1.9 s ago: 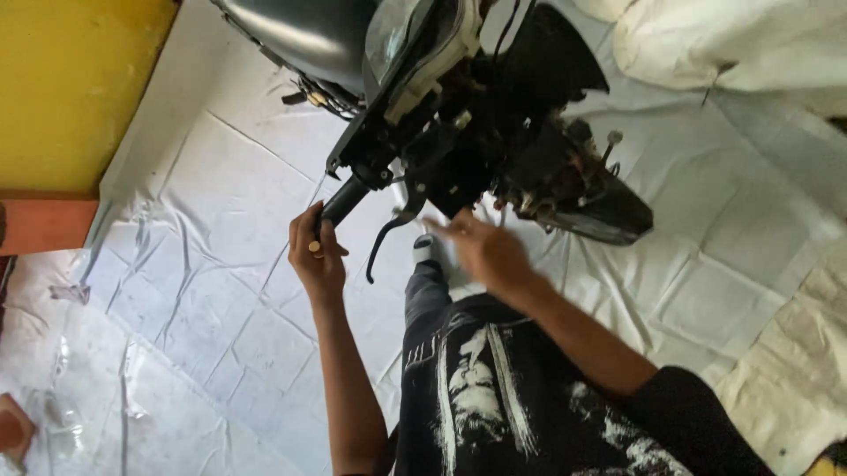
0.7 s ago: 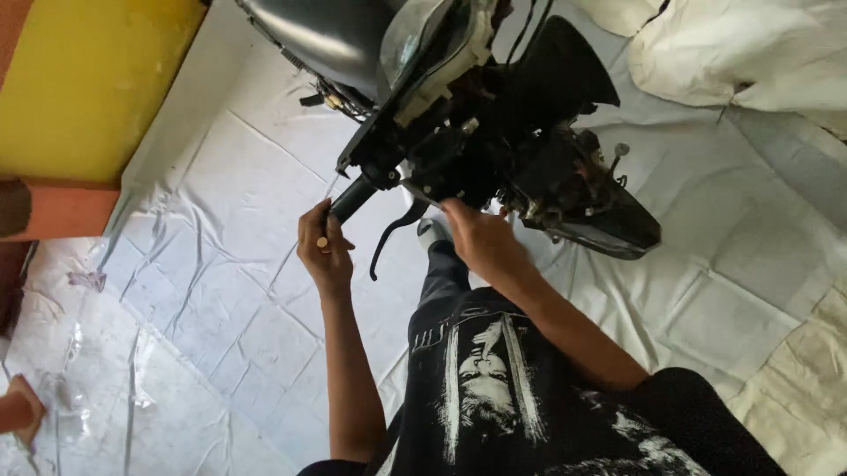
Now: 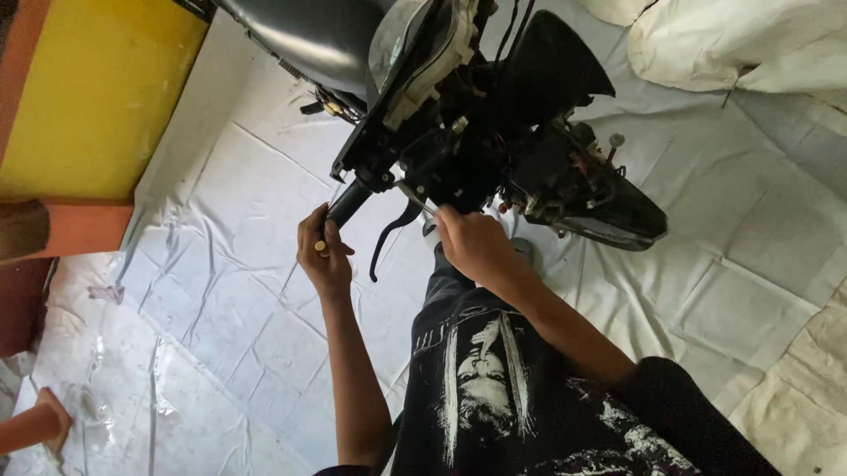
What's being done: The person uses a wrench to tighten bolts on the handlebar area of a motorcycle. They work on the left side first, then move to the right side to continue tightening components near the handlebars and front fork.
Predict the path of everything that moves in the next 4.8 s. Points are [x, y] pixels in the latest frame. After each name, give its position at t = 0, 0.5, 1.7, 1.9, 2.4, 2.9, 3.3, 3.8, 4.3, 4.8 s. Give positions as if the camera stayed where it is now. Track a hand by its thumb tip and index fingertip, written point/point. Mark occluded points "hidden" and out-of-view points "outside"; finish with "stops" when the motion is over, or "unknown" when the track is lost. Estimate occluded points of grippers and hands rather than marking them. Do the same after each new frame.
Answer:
slim metal wrench: [420, 200] [430, 211] [434, 215] [425, 207] [437, 216] [427, 207] [425, 211] [419, 195] [437, 196] [423, 188]
right hand: [439, 223]/[437, 215] [451, 226]/[450, 222] [455, 229]/[454, 229] [447, 221]/[445, 219] [457, 228]/[457, 225] [449, 223]/[448, 222] [446, 228]/[449, 229] [440, 214]/[444, 215] [464, 202]/[467, 204] [446, 195]/[449, 194]

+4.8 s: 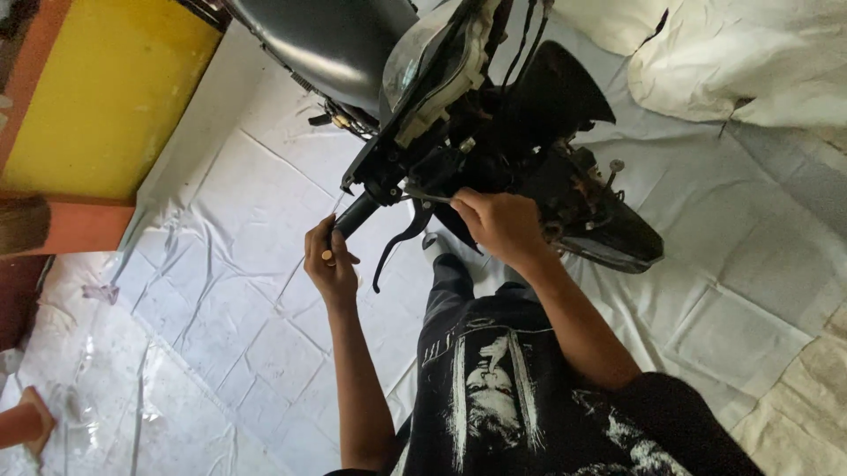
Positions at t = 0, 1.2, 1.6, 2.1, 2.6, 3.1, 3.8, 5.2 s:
slim metal wrench: [434, 197] [435, 203] [442, 215] [434, 212] [441, 225] [433, 213] [438, 221] [432, 209]
right hand: [456, 204]/[458, 203] [455, 209]/[475, 235] [457, 223]/[481, 248] [455, 223]/[460, 224] [453, 236]/[465, 242] [450, 223]/[457, 230] [456, 237]/[461, 238] [445, 228]/[449, 217]

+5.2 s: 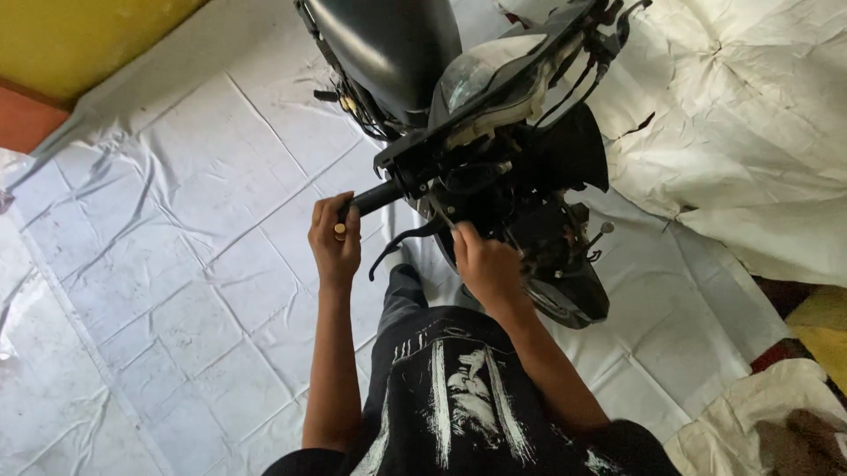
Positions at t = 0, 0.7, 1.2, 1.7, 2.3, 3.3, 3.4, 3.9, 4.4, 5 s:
slim metal wrench: [445, 216] [455, 202] [459, 199] [456, 204] [448, 207] [443, 230] [440, 224] [453, 224] [444, 217] [467, 211]
small clear bottle with gold cap: [340, 230] [339, 229] [339, 227] [338, 227] [340, 228] [367, 316] [382, 344] [388, 339] [384, 231] [366, 219]
left hand: [352, 205]/[353, 193] [353, 205]/[351, 191] [350, 201]/[349, 188] [350, 202]/[348, 189] [352, 205]/[348, 193] [321, 263]/[330, 251] [337, 283]/[368, 282] [393, 317]/[358, 290] [394, 238]/[390, 211] [363, 224]/[358, 200]
right hand: [454, 236]/[457, 228] [468, 228]/[469, 221] [474, 222]/[474, 215] [471, 224]/[469, 221] [463, 229]/[464, 236] [458, 247]/[459, 254] [456, 242]/[464, 250] [467, 246]/[472, 248] [453, 235]/[458, 241] [477, 239]/[469, 237]

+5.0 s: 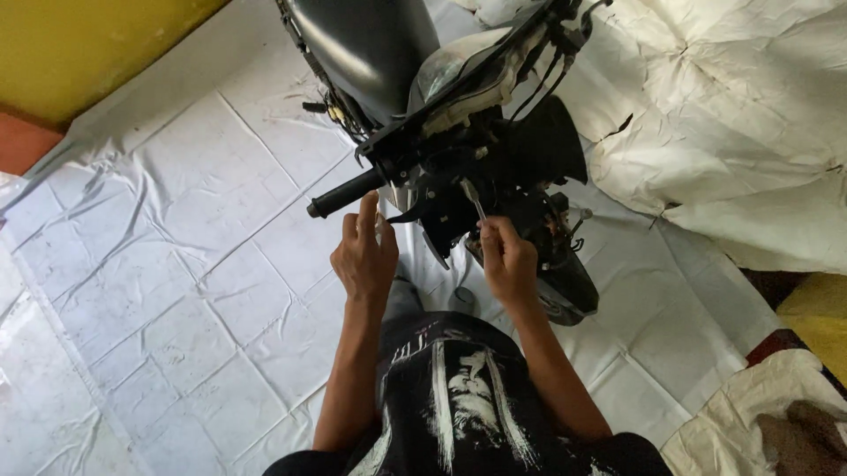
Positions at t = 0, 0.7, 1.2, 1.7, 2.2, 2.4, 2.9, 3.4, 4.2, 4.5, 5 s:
slim metal wrench: [476, 205] [452, 190] [451, 185] [447, 189] [464, 192] [465, 198] [463, 190] [461, 193] [460, 198] [465, 196] [473, 184]
small clear bottle with gold cap: [380, 212] [335, 221] [362, 208] [357, 214] [355, 223] [355, 226] [350, 223] [349, 220] [352, 220] stops
left hand: [376, 217]/[373, 192] [364, 215]/[351, 212] [377, 214]/[359, 208] [368, 219]/[355, 212] [370, 231]/[354, 222] [371, 231]/[356, 226] [366, 229]/[352, 223] [364, 226]/[353, 217] [368, 226]/[356, 215] [370, 224]/[360, 217] [370, 223]/[361, 210]
right hand: [486, 231]/[478, 231] [473, 185]/[472, 187] [470, 193]/[466, 192] [472, 184]/[470, 180] [485, 179]/[483, 186] [483, 183]/[480, 188] [485, 176]/[484, 187] [481, 184]/[477, 188] [471, 199]/[463, 199] [477, 201]/[466, 208] [478, 200]/[462, 213]

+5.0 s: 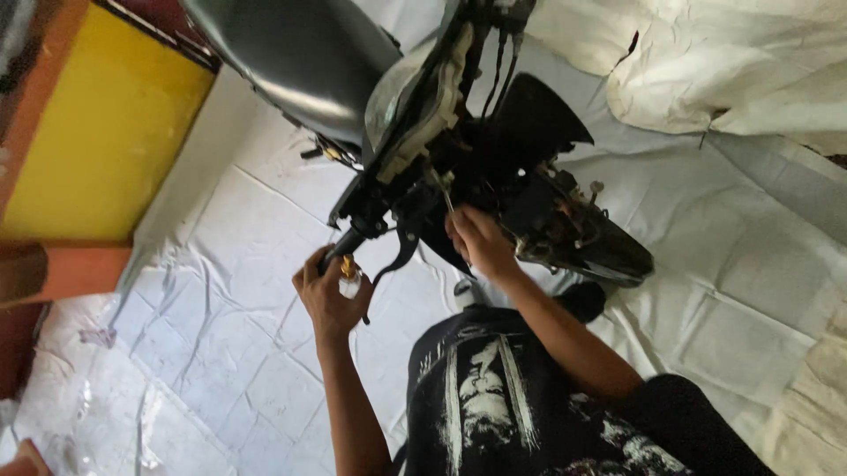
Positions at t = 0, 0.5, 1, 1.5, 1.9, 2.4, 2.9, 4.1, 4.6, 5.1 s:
slim metal wrench: [447, 198] [446, 199] [449, 207] [446, 193] [447, 203] [451, 189] [444, 201] [427, 194] [411, 187] [402, 188]
right hand: [458, 214]/[448, 230] [456, 211]/[445, 228] [456, 225]/[445, 247] [453, 208]/[440, 225] [453, 222]/[441, 236] [458, 209]/[448, 222] [455, 221]/[446, 232] [452, 209]/[441, 191] [446, 191]/[431, 181] [418, 189]/[420, 181]

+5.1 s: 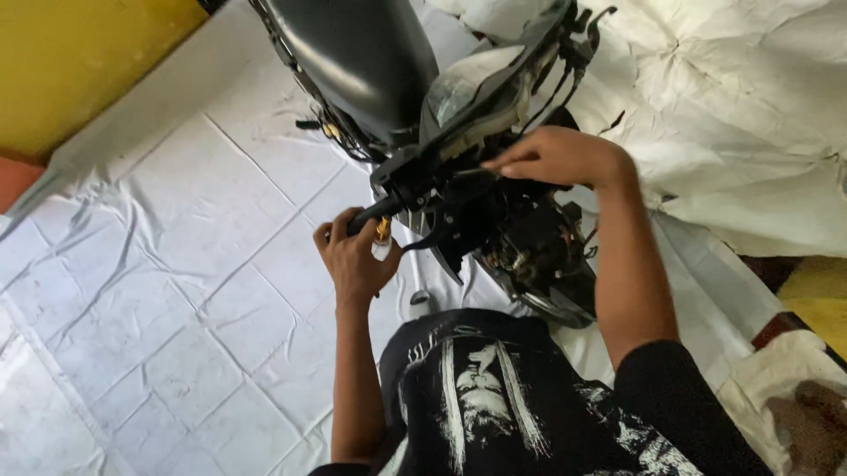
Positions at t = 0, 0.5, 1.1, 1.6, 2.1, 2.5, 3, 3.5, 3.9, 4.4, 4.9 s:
slim metal wrench: [476, 171] [493, 173] [493, 182] [496, 194] [496, 194] [465, 267] [454, 226] [441, 249] [437, 259] [472, 235] [435, 274]
small clear bottle with gold cap: [383, 239] [382, 239] [378, 241] [381, 244] [386, 240] [385, 241] [378, 254] [359, 307] [357, 313] [349, 319] [361, 311]
left hand: [390, 242]/[380, 241] [392, 241]/[382, 238] [387, 234]/[377, 236] [406, 230]/[384, 230] [402, 225]/[382, 231] [404, 227]/[383, 231] [395, 231]/[382, 241] [365, 287]/[379, 303] [358, 290]/[373, 302] [345, 302]/[363, 310] [343, 289]/[352, 282]
right hand: [499, 172]/[490, 170] [508, 196]/[498, 181] [496, 213]/[495, 192] [495, 232]/[498, 203] [494, 218]/[483, 220] [468, 261]/[468, 266] [468, 248]/[465, 240] [458, 265]/[451, 263] [449, 277]/[438, 277] [486, 258]/[476, 261] [452, 288]/[443, 298]

